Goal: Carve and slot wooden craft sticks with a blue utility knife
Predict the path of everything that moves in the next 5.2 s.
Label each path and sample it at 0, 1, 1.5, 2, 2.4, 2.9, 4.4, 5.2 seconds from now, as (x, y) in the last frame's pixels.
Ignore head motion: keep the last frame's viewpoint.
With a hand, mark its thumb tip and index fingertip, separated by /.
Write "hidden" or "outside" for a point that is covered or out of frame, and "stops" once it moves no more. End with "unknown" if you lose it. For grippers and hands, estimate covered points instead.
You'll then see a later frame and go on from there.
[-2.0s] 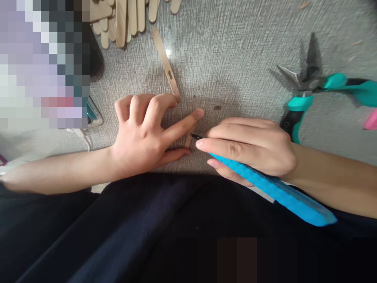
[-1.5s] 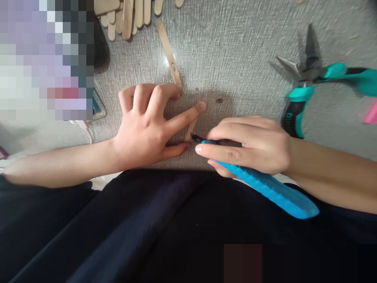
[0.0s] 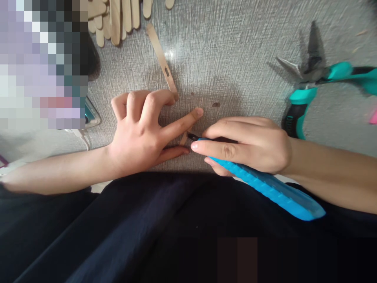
blue utility knife: (258, 180) (256, 180) (258, 179) (262, 179) (262, 179) (261, 180) (238, 190) (239, 189)
left hand: (186, 148)/(194, 110) (185, 148)/(197, 110) (187, 149)/(196, 109) (185, 147)/(195, 110) (184, 146)/(199, 111) (186, 151)/(200, 112) (191, 155)/(201, 111) (190, 154)/(200, 111)
right hand: (196, 148)/(216, 162) (189, 150)/(215, 162) (191, 147)/(216, 160) (197, 148)/(212, 161) (205, 148)/(199, 154) (198, 148)/(215, 161) (198, 158)/(188, 157) (195, 150)/(187, 155)

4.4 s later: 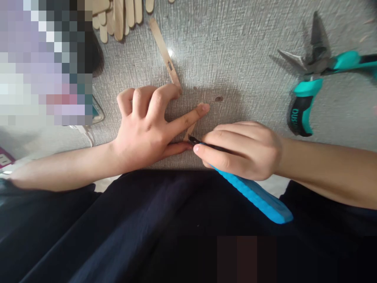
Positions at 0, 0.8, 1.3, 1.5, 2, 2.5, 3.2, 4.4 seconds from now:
blue utility knife: (243, 184) (244, 183) (248, 181) (249, 181) (255, 182) stops
left hand: (194, 151)/(204, 105) (193, 150)/(202, 106) (191, 149)/(206, 105) (188, 146)/(205, 105) (190, 148)/(205, 104) (189, 150)/(204, 104) (191, 148)/(197, 105) (192, 151)/(195, 105)
right hand: (201, 153)/(190, 152) (198, 146)/(190, 151) (198, 145)/(203, 152) (197, 144)/(205, 152) (199, 144)/(209, 152) (204, 143)/(203, 152) (204, 143)/(195, 150) (205, 146)/(197, 150)

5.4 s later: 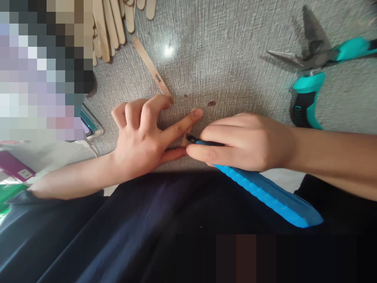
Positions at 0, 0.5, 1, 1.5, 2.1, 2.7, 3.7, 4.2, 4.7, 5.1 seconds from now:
blue utility knife: (256, 183) (261, 185) (261, 185) (266, 187) (269, 194) (249, 174) (326, 168) (296, 159) (288, 157) (281, 157)
short wooden craft stick: (188, 130) (189, 130) (189, 130) (188, 130) (183, 117) (186, 113) (187, 116) (192, 114) stops
left hand: (192, 153)/(198, 109) (189, 155)/(196, 110) (193, 160)/(194, 111) (190, 155)/(192, 111) (191, 151)/(176, 88) (183, 137)/(176, 92) (189, 158)/(194, 130) (188, 157)/(207, 128) (188, 157)/(206, 123) (187, 155)/(210, 127)
right hand: (201, 150)/(192, 153) (201, 147)/(194, 154) (201, 147)/(197, 155) (204, 152)/(197, 156) (209, 168)/(197, 158) (193, 146)/(183, 136) (219, 130)/(210, 119) (207, 129)/(199, 125) (207, 129)/(200, 123) (205, 127)/(198, 120)

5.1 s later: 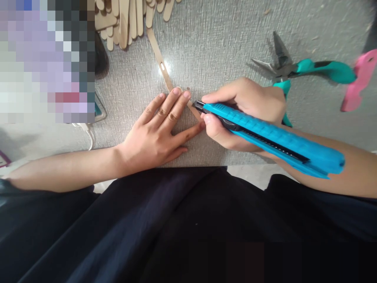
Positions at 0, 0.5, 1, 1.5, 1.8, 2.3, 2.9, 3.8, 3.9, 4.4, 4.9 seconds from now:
blue utility knife: (268, 136) (261, 141) (259, 142) (261, 144) (265, 146) (270, 139) (262, 140) (262, 146) (261, 146) (258, 147) (261, 151)
left hand: (185, 147)/(208, 117) (185, 147)/(212, 119) (186, 146)/(213, 116) (184, 146)/(212, 118) (184, 147)/(215, 118) (185, 149)/(211, 119) (185, 147)/(209, 118) (192, 147)/(201, 128) (193, 148)/(203, 128) (193, 143)/(206, 124) (195, 146)/(201, 127)
right hand: (205, 116)/(200, 107) (205, 119)/(196, 110) (205, 120)/(197, 111) (206, 124)/(197, 114) (208, 125)/(200, 119) (207, 120)/(198, 110) (205, 121)/(196, 113) (202, 121)/(195, 116) (204, 121)/(197, 117) (203, 125)/(205, 125) (205, 128)/(212, 128)

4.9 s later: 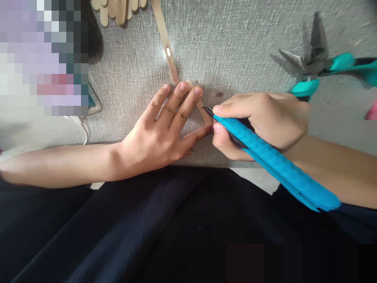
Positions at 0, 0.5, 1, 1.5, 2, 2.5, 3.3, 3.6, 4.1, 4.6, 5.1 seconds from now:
blue utility knife: (272, 160) (272, 160) (274, 162) (291, 168) (258, 177) (258, 180) (246, 174) (248, 174) (250, 173) (254, 172) (254, 178)
short wooden craft stick: (201, 108) (201, 107) (201, 107) (204, 110) (197, 129) (197, 128) (193, 126) (193, 126) (194, 126) (194, 126) (191, 127)
left hand: (198, 146)/(207, 125) (196, 147)/(211, 122) (194, 147)/(216, 120) (192, 150)/(199, 129) (182, 129)/(167, 132) (181, 124)/(161, 134) (178, 121)/(174, 125) stops
right hand: (211, 128)/(219, 129) (212, 129)/(229, 131) (212, 129)/(232, 130) (217, 132)/(216, 127) (209, 149)/(198, 147) (212, 153)/(200, 152) (198, 145)/(192, 146) (200, 146)/(192, 146) (199, 146)/(189, 146) (199, 145)/(197, 144) (197, 167)/(187, 146)

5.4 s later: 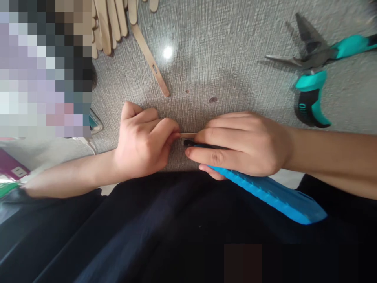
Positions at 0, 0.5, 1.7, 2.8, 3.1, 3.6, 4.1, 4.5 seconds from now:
right hand: (196, 161)/(188, 155) (200, 159)/(190, 156) (198, 161)/(189, 161) (200, 164)/(186, 158) (199, 165)/(184, 156) (199, 170)/(185, 158) (200, 168)/(187, 158) (198, 164)/(187, 158)

